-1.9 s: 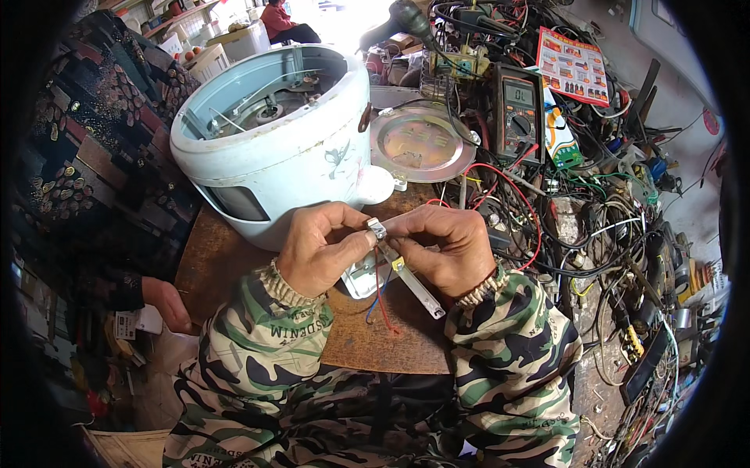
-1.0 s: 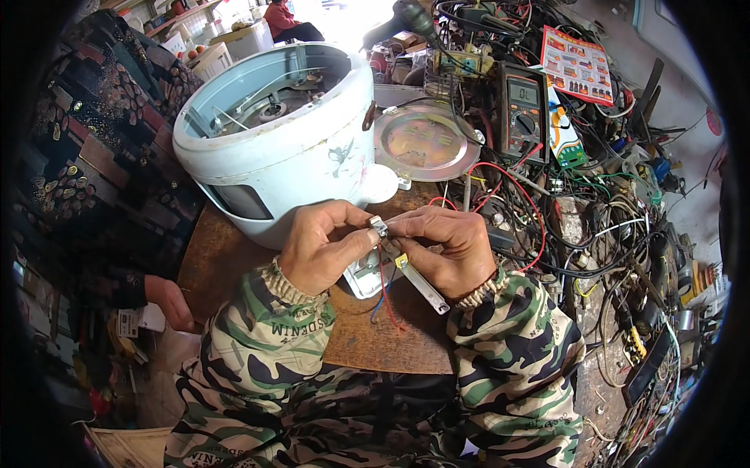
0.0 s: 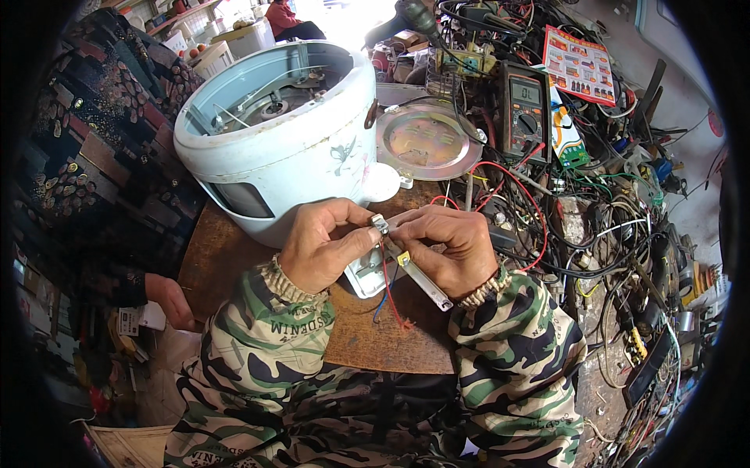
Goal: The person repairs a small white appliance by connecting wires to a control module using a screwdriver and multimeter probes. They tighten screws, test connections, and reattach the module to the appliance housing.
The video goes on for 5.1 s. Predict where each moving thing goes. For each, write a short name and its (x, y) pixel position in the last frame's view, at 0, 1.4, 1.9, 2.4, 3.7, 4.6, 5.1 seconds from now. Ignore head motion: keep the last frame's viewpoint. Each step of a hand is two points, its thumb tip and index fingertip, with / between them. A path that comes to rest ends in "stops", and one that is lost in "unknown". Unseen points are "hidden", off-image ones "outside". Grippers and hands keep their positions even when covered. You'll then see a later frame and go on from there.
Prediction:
right hand: (403, 242)/(394, 226) (401, 242)/(398, 234) (400, 246)/(400, 225) (398, 252)/(396, 228) (423, 242)/(396, 220) (414, 242)/(393, 223) (433, 230)/(417, 215)

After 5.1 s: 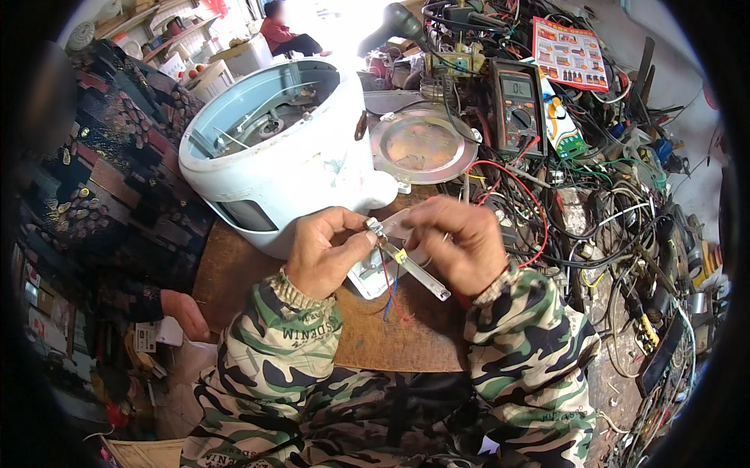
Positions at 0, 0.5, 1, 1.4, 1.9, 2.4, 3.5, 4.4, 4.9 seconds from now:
white control module with metal lever and wires: (381, 255) (388, 247) (390, 240) stops
black-handled screwdriver: (490, 235) (490, 235) (480, 211) (489, 239) (457, 253) (453, 247) (458, 247) (465, 244) (465, 246)
left hand: (368, 237)/(370, 231) (364, 229)/(368, 222) (373, 231)/(371, 223) (375, 234)/(371, 226) (379, 235)/(373, 225) (376, 233)/(373, 224) (380, 235)/(374, 225) stops
right hand: (429, 230)/(412, 217) (466, 275)/(481, 264) (488, 225)/(498, 210) (505, 258)/(522, 232) (478, 270)/(496, 244) (476, 275)/(502, 242) (480, 267)/(504, 234) (496, 249)/(509, 231) (493, 256)/(510, 232)

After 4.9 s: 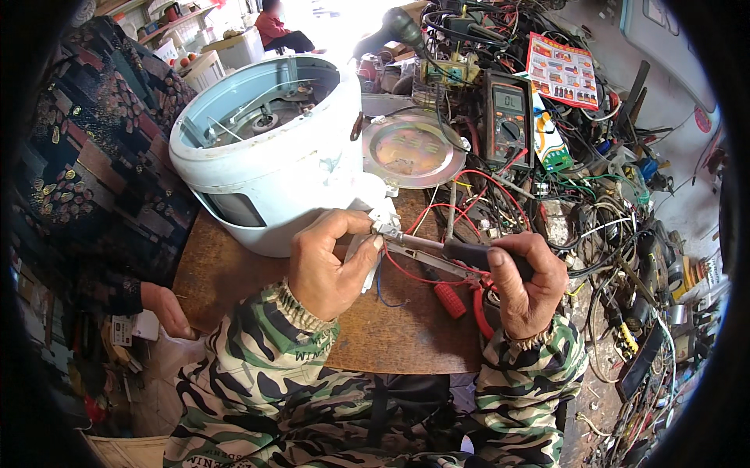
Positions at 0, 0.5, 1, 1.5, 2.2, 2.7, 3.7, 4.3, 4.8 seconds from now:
white control module with metal lever and wires: (380, 241) (380, 244) (380, 249) (384, 246) (378, 248) (374, 250) (368, 253) (366, 255) (375, 255)
black-handled screwdriver: (462, 252) (460, 249) (466, 245) (468, 237) (464, 234) (474, 226) hidden hidden hidden
left hand: (375, 241)/(367, 230) (373, 240)/(367, 228) (379, 245)/(373, 231) (380, 237)/(377, 228) (383, 228)/(387, 212) (379, 227)/(385, 218) (372, 233)/(369, 220) (372, 237)/(370, 220) (376, 238)/(376, 222)
right hand: (484, 263)/(500, 242) (480, 263)/(501, 244) (494, 246)/(499, 232) (496, 231)/(494, 224) (492, 224)/(485, 222) (501, 222)/(498, 216) (393, 259)/(390, 242) (397, 259)/(394, 241) (403, 248)/(401, 228)

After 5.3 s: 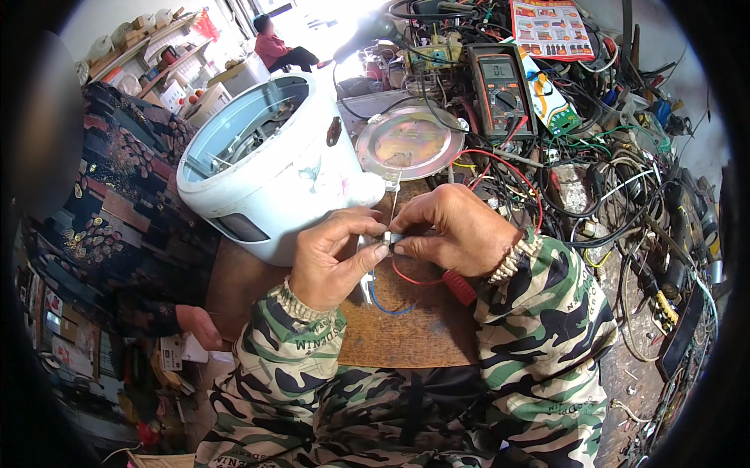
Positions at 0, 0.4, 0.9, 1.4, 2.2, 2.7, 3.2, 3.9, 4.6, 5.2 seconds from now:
black-handled screwdriver: hidden hidden hidden hidden hidden (464, 229) (470, 222) (438, 204) (428, 212) (438, 200)
left hand: (382, 251)/(379, 229) (379, 250)/(375, 229) (375, 258)/(374, 236) (367, 257)/(367, 240) (358, 252)/(363, 234) (351, 241)/(352, 218) (358, 232)/(359, 211) stops
right hand: (405, 247)/(399, 230) (396, 243)/(394, 231) (406, 262)/(395, 242) (394, 260)/(385, 244) (391, 259)/(385, 242) (433, 189)/(426, 181) (482, 234)/(487, 214) (469, 187)/(466, 192) (464, 193)/(464, 211) (474, 204)/(465, 180)

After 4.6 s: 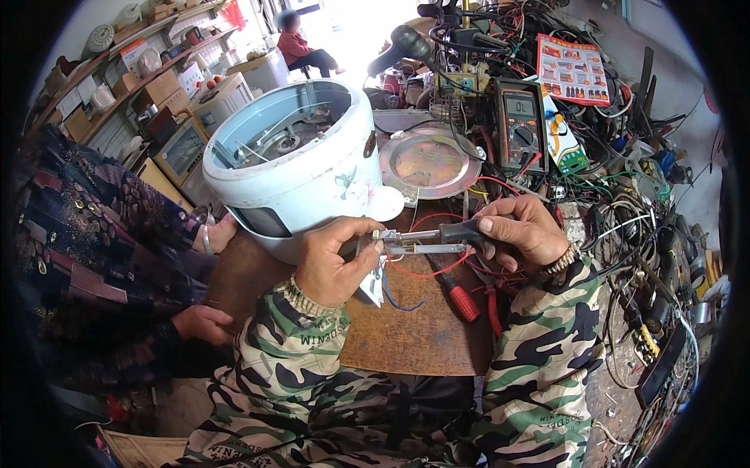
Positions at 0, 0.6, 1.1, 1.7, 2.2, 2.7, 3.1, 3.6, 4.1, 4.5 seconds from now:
black-handled screwdriver: (454, 233) (463, 223) (431, 265) (431, 265) (431, 265) (431, 265) (478, 254) (487, 219) (468, 224) (465, 227)
right hand: (483, 219)/(480, 235) (489, 229)/(483, 207) (432, 239)/(426, 215) (414, 245)/(408, 230) (411, 247)/(407, 234) (437, 229)/(432, 216) (488, 256)/(492, 234) (515, 213)/(513, 200) (499, 217)/(492, 203) (495, 215)/(489, 210)

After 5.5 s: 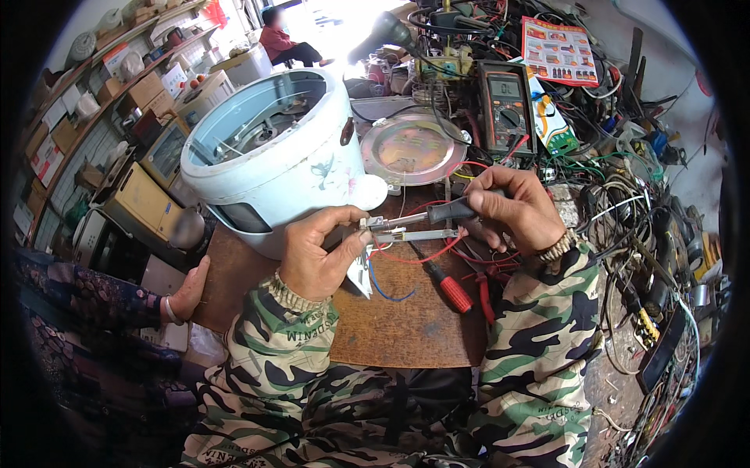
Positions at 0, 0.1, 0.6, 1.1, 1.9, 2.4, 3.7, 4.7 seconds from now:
right hand: (471, 198)/(472, 201) (473, 195)/(475, 204) (469, 196)/(471, 196) (463, 209)/(465, 196) (460, 217)/(467, 199) (459, 215)/(468, 208) (457, 195)/(472, 216) (462, 203)/(465, 203)

